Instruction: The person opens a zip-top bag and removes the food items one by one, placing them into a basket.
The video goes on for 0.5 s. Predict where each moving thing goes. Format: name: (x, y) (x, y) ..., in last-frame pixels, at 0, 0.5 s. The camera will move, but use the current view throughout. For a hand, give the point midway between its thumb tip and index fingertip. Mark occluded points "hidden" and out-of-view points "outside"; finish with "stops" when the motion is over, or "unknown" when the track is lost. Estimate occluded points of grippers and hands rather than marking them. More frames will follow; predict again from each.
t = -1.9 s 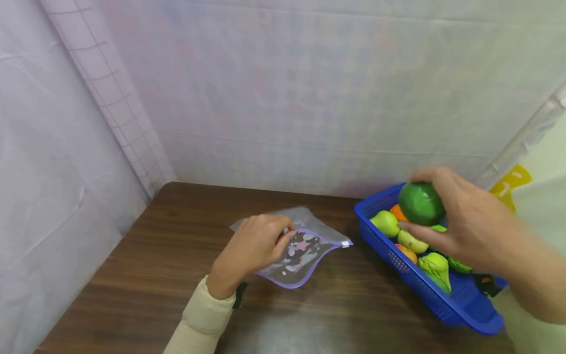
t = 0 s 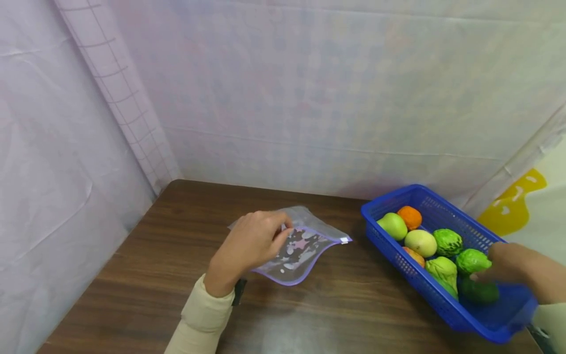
left hand: (289, 230) (298, 239)

